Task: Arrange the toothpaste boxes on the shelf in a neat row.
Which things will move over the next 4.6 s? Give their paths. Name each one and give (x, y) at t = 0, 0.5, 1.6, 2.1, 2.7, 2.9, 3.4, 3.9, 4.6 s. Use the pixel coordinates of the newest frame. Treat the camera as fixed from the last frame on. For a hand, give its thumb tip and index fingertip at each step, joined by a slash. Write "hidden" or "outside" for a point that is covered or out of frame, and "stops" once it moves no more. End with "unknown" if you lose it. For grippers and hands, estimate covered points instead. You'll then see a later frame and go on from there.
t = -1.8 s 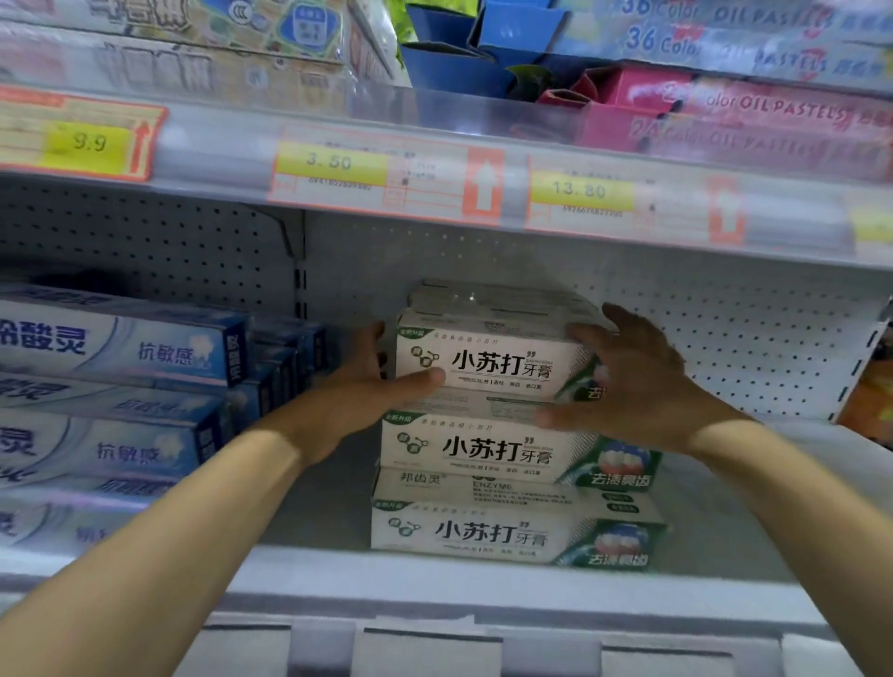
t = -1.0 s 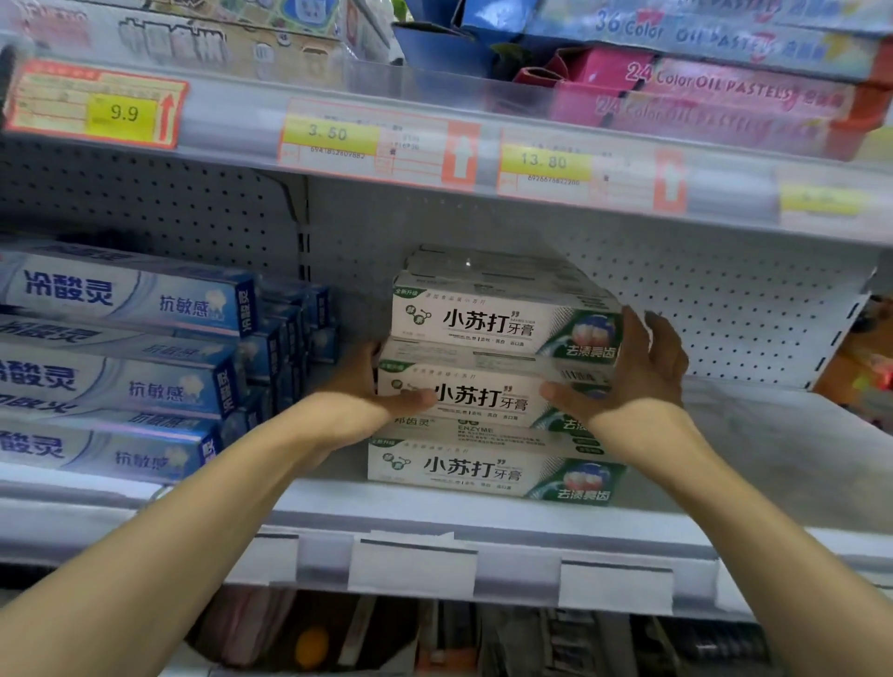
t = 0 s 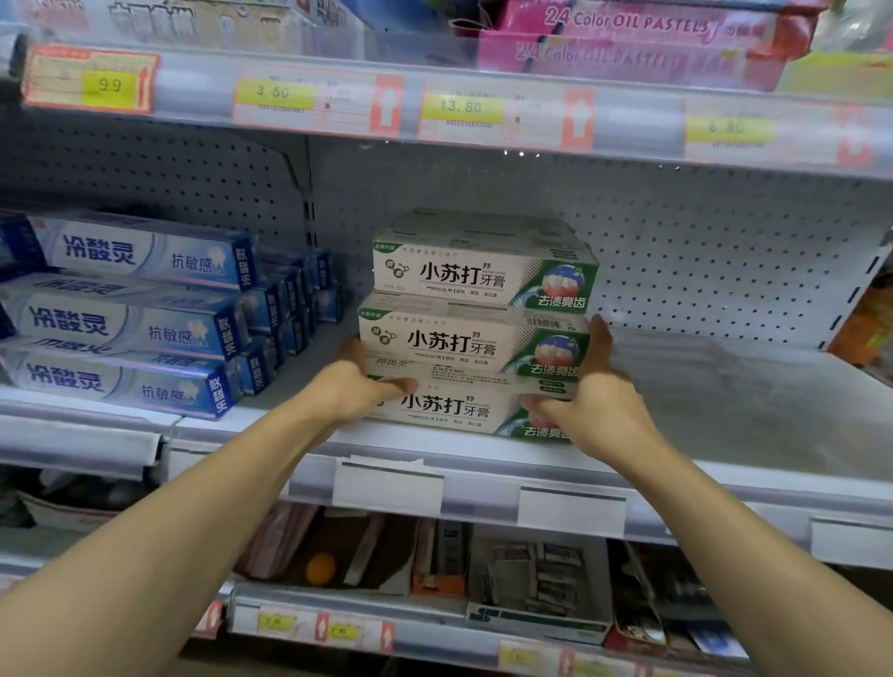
white and green baking soda toothpaste box: (483, 275) (483, 275) (478, 273) (482, 275) (477, 272) (483, 276) (477, 270) (465, 265) (452, 266)
left hand: (416, 379)/(384, 347) (406, 336)/(392, 324) (375, 244)/(390, 267) (381, 228)/(401, 263) (384, 214)/(393, 253) (389, 220)/(395, 250) (366, 217)/(384, 257) (389, 222)/(404, 258) (356, 227)/(398, 245)
right hand: (523, 391)/(583, 316) (553, 344)/(572, 348) (485, 314)/(554, 236) (482, 301)/(549, 235) (509, 265)/(559, 254) (510, 269)/(561, 250) (407, 282)/(459, 226) (368, 300)/(430, 221) (343, 299)/(411, 221)

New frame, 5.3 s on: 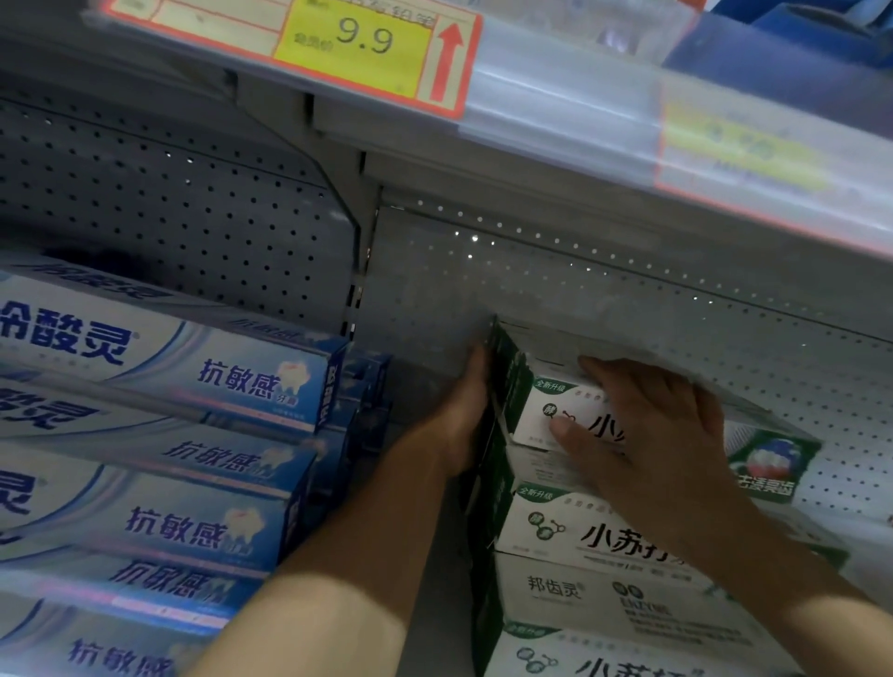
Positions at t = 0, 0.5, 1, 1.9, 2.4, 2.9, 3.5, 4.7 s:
white and green baking soda toothpaste box: (659, 430) (662, 434) (665, 435) (660, 431) (663, 436) (665, 436) (680, 438) (685, 443)
left hand: (481, 335)/(537, 369) (432, 352)/(466, 392) (452, 364)/(498, 403) (469, 369)/(494, 406) (452, 367)/(494, 400) (467, 371)/(494, 396) (499, 382)/(534, 417) (521, 387)/(545, 433)
right hand: (559, 418)/(573, 355) (521, 503)/(569, 352) (509, 489)/(566, 362) (496, 505)/(562, 361) (510, 496)/(568, 354) (560, 525)/(596, 356) (567, 510)/(607, 370) (631, 511)/(664, 372)

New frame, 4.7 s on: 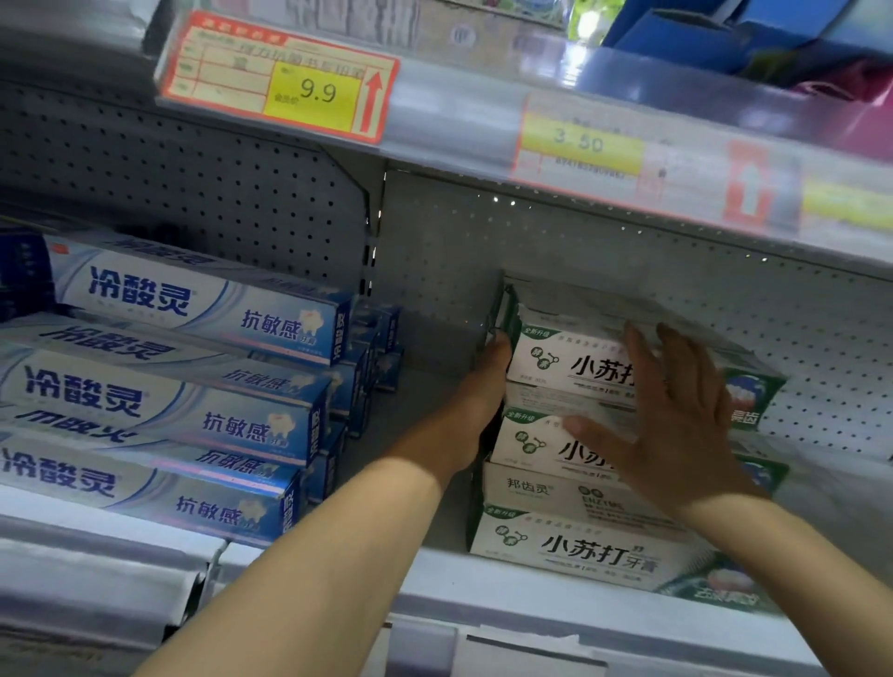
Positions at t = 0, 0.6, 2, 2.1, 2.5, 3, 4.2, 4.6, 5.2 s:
left hand: (505, 331)/(532, 372) (592, 507)/(528, 411) (641, 462)/(568, 311) (674, 487)/(672, 322) (743, 499)/(711, 330) (745, 386)/(655, 305) (716, 386)/(662, 319) (717, 393)/(656, 323) (731, 422)/(691, 334)
right hand: (572, 421)/(625, 315) (666, 562)/(731, 408) (795, 439)/(795, 400) (820, 418)/(787, 383) (791, 395)/(730, 363) (726, 366)/(704, 339) (678, 356)/(657, 343) (672, 357)/(646, 350) (684, 398)/(672, 398)

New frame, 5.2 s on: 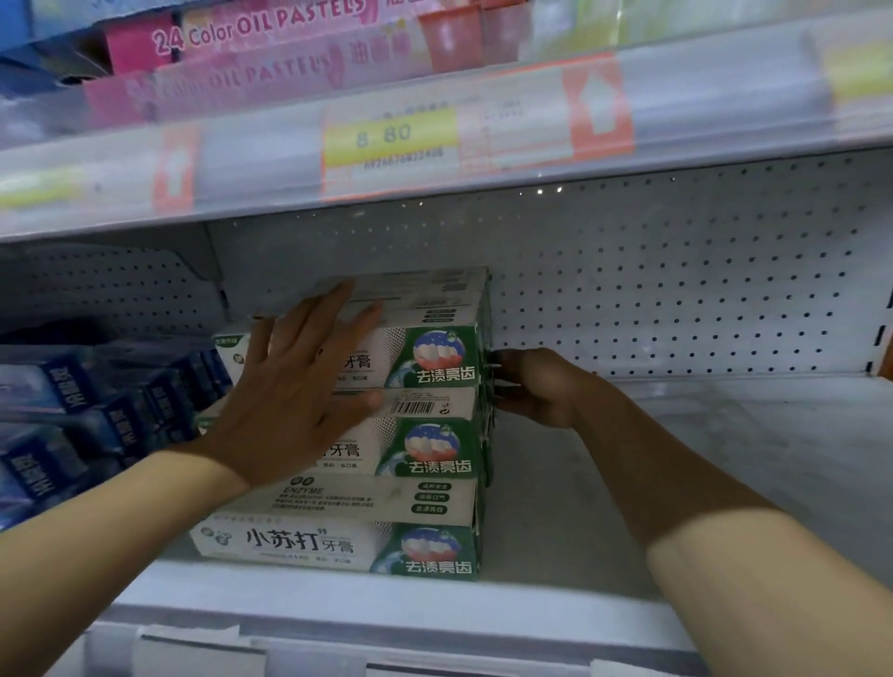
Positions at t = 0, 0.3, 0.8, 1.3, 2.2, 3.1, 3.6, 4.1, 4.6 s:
left hand: (389, 387)/(376, 305) (389, 430)/(381, 335) (394, 483)/(385, 367) (382, 532)/(379, 388) (247, 543)/(230, 408) outside outside outside outside
right hand: (495, 362)/(475, 366) (499, 374)/(475, 367) (491, 384)/(470, 372) (483, 408)/(459, 404) (418, 463)/(435, 446) outside outside outside outside/(43, 447)

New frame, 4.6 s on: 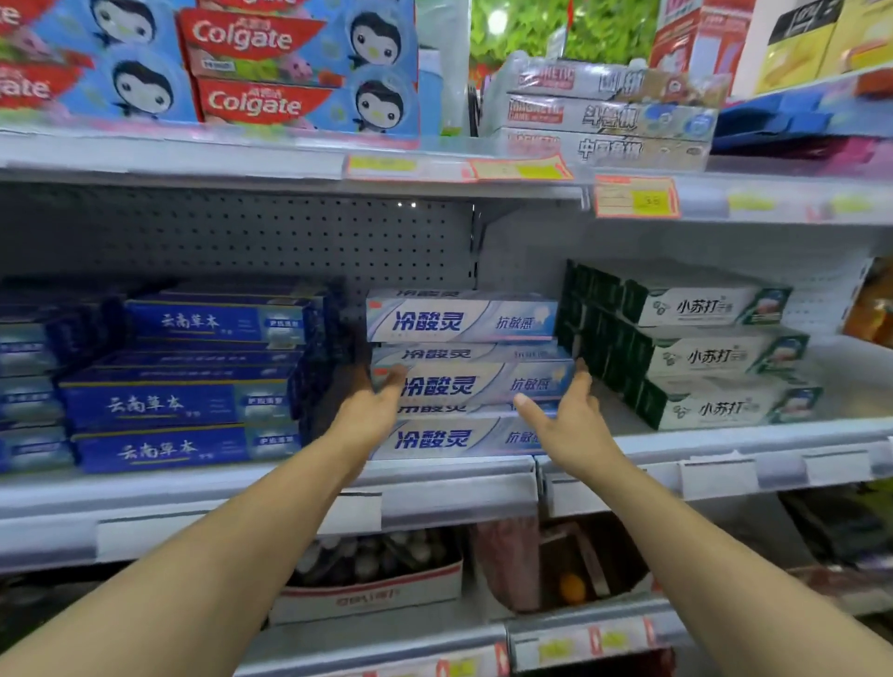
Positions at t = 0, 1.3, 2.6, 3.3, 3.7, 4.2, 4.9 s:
white and blue Lengsuanling toothpaste box: (462, 317) (466, 316) (454, 302) (484, 386) (468, 387) (467, 380) (471, 372)
left hand: (398, 363)/(379, 370) (418, 315)/(391, 291) (408, 380)/(382, 331) (375, 351)/(374, 337) (385, 344)/(384, 355) (403, 350)/(393, 354) (396, 326)/(396, 335)
right hand: (515, 392)/(580, 357) (472, 367)/(547, 311) (476, 305)/(486, 276) (513, 375)/(513, 343) (485, 379)/(492, 334) (487, 370)/(539, 326) (471, 354)/(545, 325)

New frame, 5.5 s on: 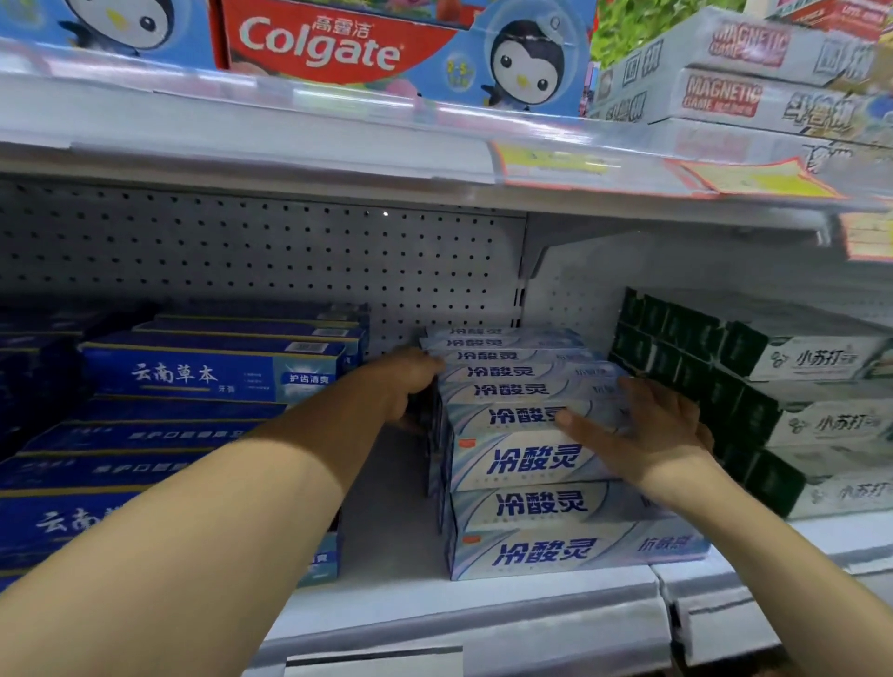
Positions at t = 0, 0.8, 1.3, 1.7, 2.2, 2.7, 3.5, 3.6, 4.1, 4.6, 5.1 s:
white and blue Lengsuanling toothpaste box: (561, 449) (575, 445) stops
left hand: (447, 364)/(443, 371) (476, 382)/(472, 376) (498, 410)/(494, 414) (439, 419)/(480, 456) (424, 388)/(446, 402) (438, 385)/(461, 399) (429, 348)/(444, 369) (428, 366)/(447, 382) (419, 355)/(422, 364) (403, 364)/(409, 366) (416, 356)/(430, 364)
right hand: (555, 408)/(613, 364) (643, 407)/(650, 374) (639, 515)/(637, 392) (653, 535)/(673, 381) (629, 454)/(659, 355) (594, 387)/(602, 404) (562, 352)/(558, 327) (562, 356)/(558, 332) (539, 341)/(544, 332) (527, 331)/(541, 329) (530, 331)/(547, 327)

